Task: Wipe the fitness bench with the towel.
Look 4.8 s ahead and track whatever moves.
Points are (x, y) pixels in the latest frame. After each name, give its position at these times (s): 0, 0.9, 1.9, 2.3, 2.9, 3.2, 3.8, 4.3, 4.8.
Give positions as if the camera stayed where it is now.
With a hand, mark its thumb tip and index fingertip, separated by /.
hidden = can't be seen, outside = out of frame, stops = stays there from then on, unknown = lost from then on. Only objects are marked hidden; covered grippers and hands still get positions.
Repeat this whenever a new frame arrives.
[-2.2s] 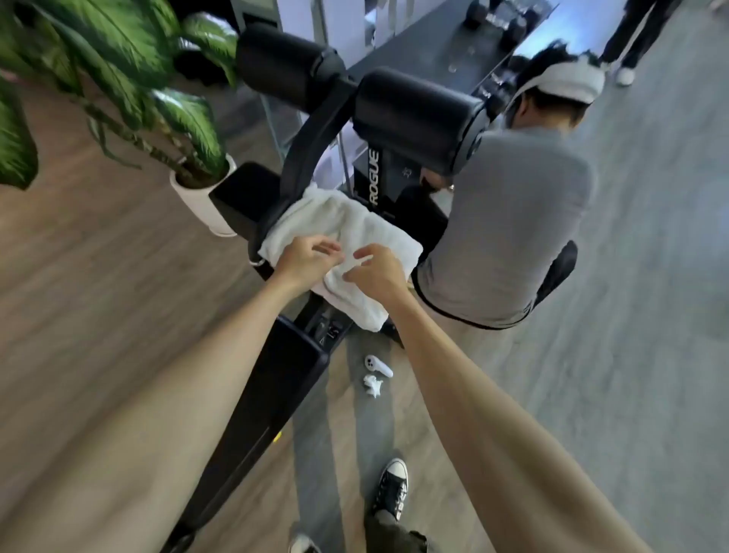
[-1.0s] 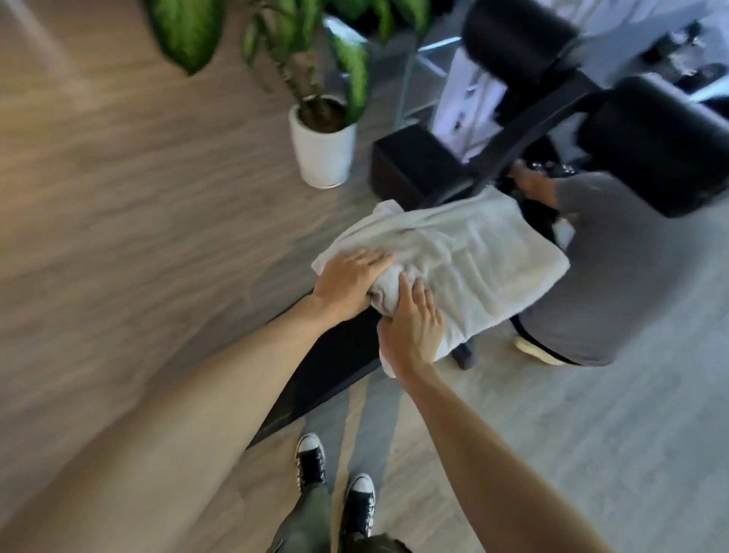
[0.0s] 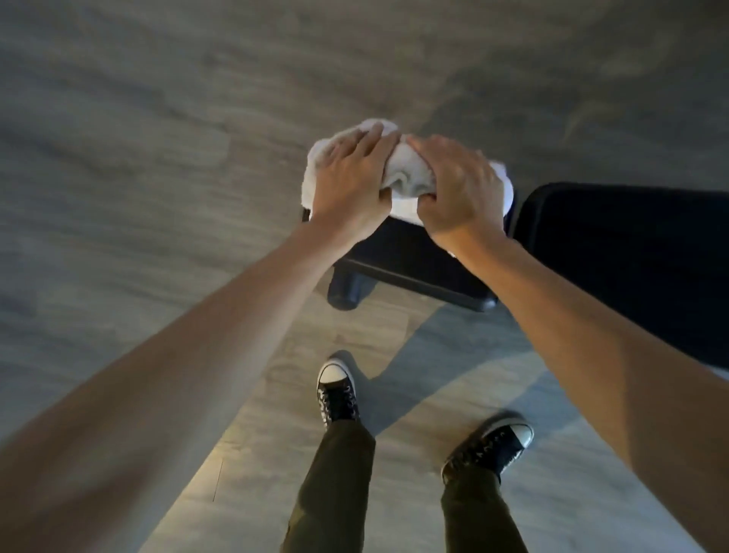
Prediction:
white towel: (404, 177) (376, 198) (440, 217) (444, 215) (571, 220) (573, 242) (614, 243) (639, 234) (669, 258)
left hand: (379, 184)/(391, 133) (372, 229)/(366, 191) (435, 307)/(435, 265) (460, 241)/(448, 204) (552, 269)/(560, 224) (552, 339)/(551, 289) (594, 307)/(600, 261) (637, 268)/(636, 222) (654, 338)/(639, 283)
right hand: (433, 190)/(418, 139) (397, 226)/(377, 196) (472, 312)/(445, 271) (486, 234)/(460, 210) (596, 274)/(568, 238) (587, 346)/(567, 300) (637, 314)/(617, 272) (656, 268)/(649, 236) (669, 344)/(661, 294)

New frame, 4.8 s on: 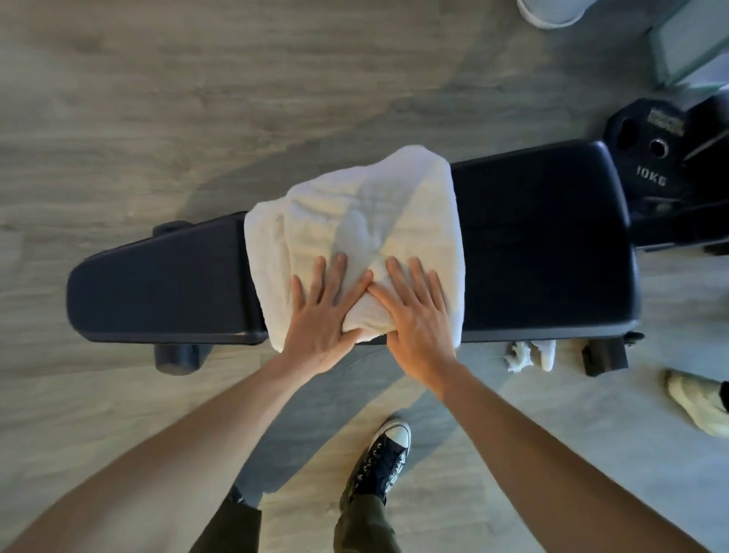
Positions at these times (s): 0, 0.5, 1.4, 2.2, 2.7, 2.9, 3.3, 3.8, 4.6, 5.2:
white towel: (359, 249) (363, 236) (378, 252) (395, 237) (430, 222) (441, 204) (484, 237) (521, 191) (425, 240) (554, 204)
left hand: (371, 326)/(363, 275) (376, 299)/(368, 250) (398, 356)/(385, 299) (405, 287)/(402, 235) (445, 257)/(437, 205) (454, 227)/(442, 180) (497, 328)/(489, 273) (537, 214)/(523, 168) (434, 312)/(418, 260) (575, 257)/(560, 201)
right hand: (401, 323)/(377, 281) (404, 296)/(381, 261) (441, 367)/(410, 319) (441, 285)/(415, 248) (482, 244)/(455, 207) (491, 217)/(462, 189) (542, 332)/(513, 291) (569, 199)/(544, 179) (455, 306)/(433, 266) (615, 257)/(587, 212)

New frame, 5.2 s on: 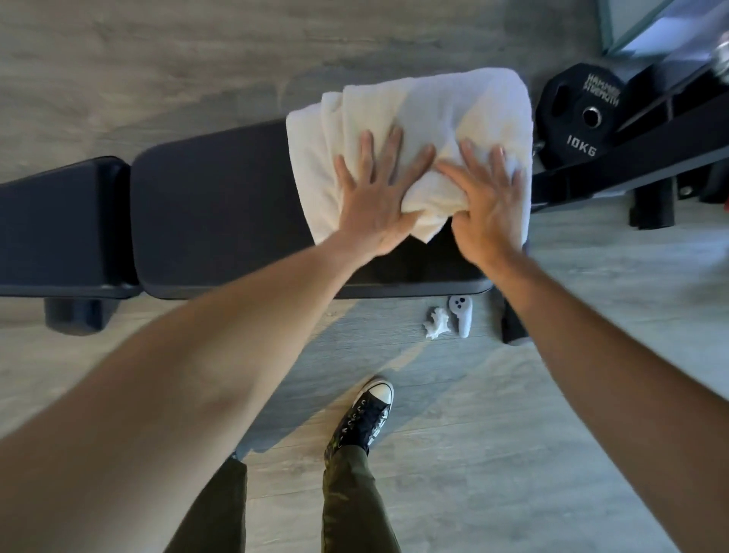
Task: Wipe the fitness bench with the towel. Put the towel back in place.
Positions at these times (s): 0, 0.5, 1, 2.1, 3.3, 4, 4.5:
white towel: (412, 154) (304, 186) (194, 184) (116, 178) hidden hidden hidden
left hand: (431, 210)/(422, 151) (312, 251)/(295, 197) (198, 237)/(180, 187) (78, 194)/(92, 150) unknown
right hand: (471, 212)/(444, 163) (338, 250)/(311, 200) (223, 218)/(185, 190) (150, 191)/(108, 129) unknown

